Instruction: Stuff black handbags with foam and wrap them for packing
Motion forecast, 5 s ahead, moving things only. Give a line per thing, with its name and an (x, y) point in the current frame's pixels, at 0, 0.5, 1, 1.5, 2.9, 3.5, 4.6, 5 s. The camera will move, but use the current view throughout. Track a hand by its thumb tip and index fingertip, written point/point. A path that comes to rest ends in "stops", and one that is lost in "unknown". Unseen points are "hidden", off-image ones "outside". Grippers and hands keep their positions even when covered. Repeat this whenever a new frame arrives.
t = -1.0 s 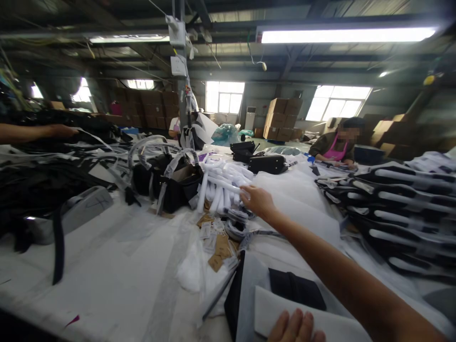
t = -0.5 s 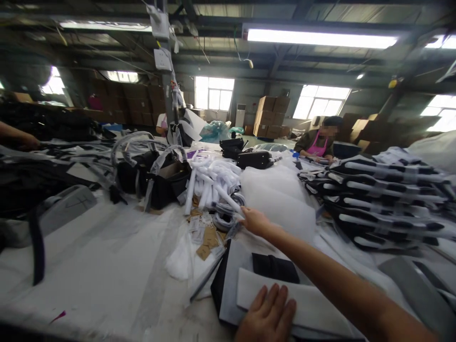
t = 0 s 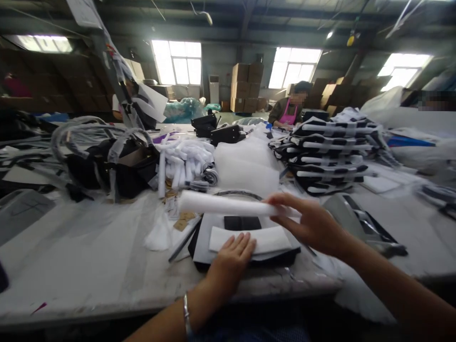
black handbag with white foam padding: (244, 237) (246, 239) (246, 238) (244, 237) (237, 238) (236, 230) (231, 221) (238, 225)
white foam roll: (232, 205) (274, 276) (263, 275) (218, 271) (253, 259) (250, 243) (241, 224) (247, 246)
translucent wrapping strip: hidden hidden hidden hidden hidden (345, 266) (285, 309) (283, 302)
left hand: (246, 257)/(255, 242) (256, 261)/(258, 237) (243, 257)/(256, 243) (259, 260)/(261, 245) (242, 248)/(254, 229) (237, 243)/(249, 223) (237, 227)/(237, 204) (241, 238)/(253, 222)
right hand: (274, 215)/(266, 204) (279, 278)/(266, 267) (280, 273)/(267, 257) (283, 259)/(267, 248) (310, 268)/(306, 263) (348, 248)/(348, 252) (259, 245)/(253, 234) (253, 260)/(246, 252)

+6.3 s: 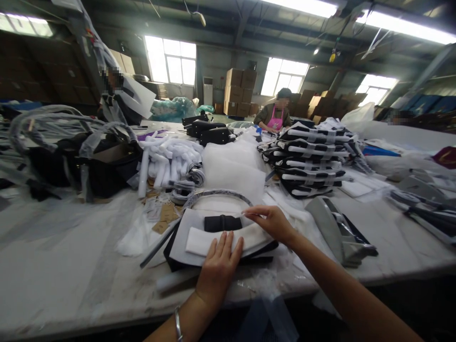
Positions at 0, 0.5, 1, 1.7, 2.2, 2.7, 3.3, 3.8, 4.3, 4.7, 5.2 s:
translucent wrapping strip: (249, 220) (246, 237) (275, 307) (265, 307) (252, 246) (253, 247) (246, 236) stops
piece of clear tape: hidden hidden hidden hidden hidden hidden hidden hidden hidden (361, 226) (369, 267)
left hand: (230, 253)/(241, 239) (228, 252)/(245, 237) (228, 255)/(247, 241) (233, 258)/(250, 246) (241, 263)/(249, 251) (240, 263)/(248, 250) (240, 263)/(252, 250) (236, 259)/(251, 249) (232, 261)/(251, 249) stops
right hand: (245, 215)/(242, 214) (254, 249)/(244, 243) (295, 308)/(273, 288) (288, 328)/(268, 313) (259, 236)/(245, 234) (247, 235)/(249, 237) (243, 232)/(248, 230) (257, 216)/(261, 213) unknown

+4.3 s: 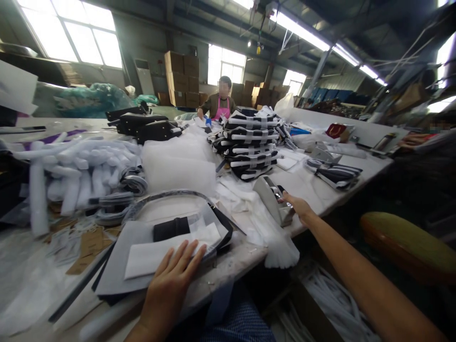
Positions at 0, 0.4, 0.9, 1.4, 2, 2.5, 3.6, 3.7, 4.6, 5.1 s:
piece of clear tape: hidden (287, 193) (296, 222) (307, 216) (245, 229) (202, 231) (198, 226) (198, 227) (199, 226) (199, 230)
left hand: (185, 266)/(204, 246) (185, 267)/(204, 246) (185, 268)/(204, 247) (184, 268)/(204, 247) (188, 264)/(204, 247) (195, 263)/(203, 247) stops

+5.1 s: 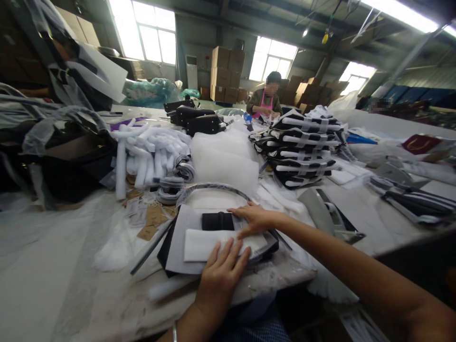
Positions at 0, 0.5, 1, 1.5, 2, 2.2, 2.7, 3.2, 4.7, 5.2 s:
black handbag with white foam padding: (217, 241) (220, 240) (221, 238) (221, 239) (220, 232) (221, 229) (223, 227) (222, 213) (223, 240) (225, 241)
white foam roll: (182, 281) (182, 281) (208, 270) (231, 259) (230, 246) (230, 239) (233, 235) (230, 218) hidden hidden
translucent wrapping strip: (246, 239) (245, 232) (245, 233) (247, 236) (246, 223) (247, 216) (247, 213) (242, 198) (254, 235) (256, 237)
translucent wrapping strip: (253, 312) (253, 312) (253, 312) hidden hidden hidden hidden hidden hidden (200, 206)
left hand: (243, 266)/(251, 250) (239, 264)/(248, 248) (188, 263)/(208, 252) (190, 263)/(209, 252) (192, 259)/(205, 241) (193, 257)/(205, 237) (198, 264)/(207, 242) (193, 247)/(199, 224) (206, 271)/(221, 256) (208, 275)/(222, 260)
right hand: (238, 236)/(227, 210) (251, 263)/(240, 241) (253, 257)/(239, 243) (219, 294)/(219, 278) (214, 288)/(219, 272) (217, 280)/(224, 260) (215, 285)/(212, 255) (227, 274)/(221, 247) unknown

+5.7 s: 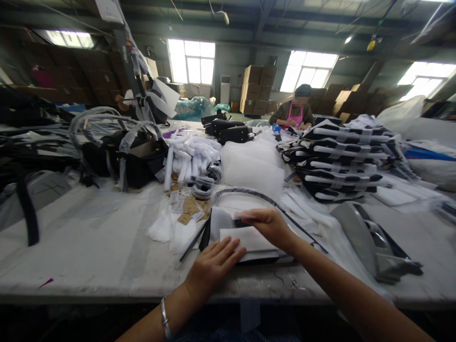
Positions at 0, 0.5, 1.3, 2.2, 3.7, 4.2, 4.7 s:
translucent wrapping strip: (234, 219) (240, 234) (254, 312) (248, 301) (240, 234) (236, 227) (243, 230)
left hand: (232, 260)/(245, 250) (227, 257)/(236, 248) (229, 259)/(243, 250) (229, 260)/(244, 250) (229, 256)/(237, 255) (234, 256)/(244, 247) (231, 257)/(245, 248)
right hand: (243, 220)/(235, 217) (252, 256)/(235, 250) (263, 309)/(248, 298) (255, 323)/(241, 315) (238, 234)/(241, 233) (237, 227)/(244, 222) (294, 216)/(291, 210)

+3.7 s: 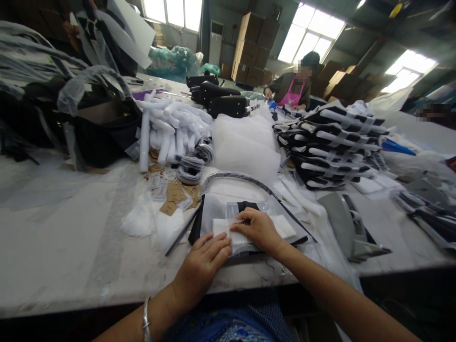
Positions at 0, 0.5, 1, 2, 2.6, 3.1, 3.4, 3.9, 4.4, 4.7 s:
white foam roll: hidden hidden (259, 247) (258, 246) (260, 249) (255, 249) (252, 249) stops
translucent wrapping strip: hidden hidden (279, 228) (277, 228) (276, 230) (275, 229) (274, 233) (267, 224) (272, 225) (272, 225)
translucent wrapping strip: (235, 228) (230, 220) (239, 224) (238, 224) (238, 225) (236, 222) (233, 223) (235, 226) (234, 223) (234, 221)
piece of clear tape: hidden hidden hidden (388, 265) (397, 284) (297, 270) (235, 222) (234, 221) stops
left hand: (224, 255)/(232, 252) (229, 254)/(239, 242) (225, 254)/(240, 242) (227, 258)/(241, 242) (228, 260)/(241, 243) (229, 254)/(241, 244) (234, 255)/(241, 243) stops
right hand: (232, 226)/(235, 224) (231, 218)/(238, 212) (296, 212)/(293, 205) (416, 271)/(400, 269) (421, 295)/(406, 282) (304, 271)/(298, 267) (239, 228)/(248, 223) (231, 223)/(239, 206) (228, 214)/(220, 198) (232, 226)/(218, 200)

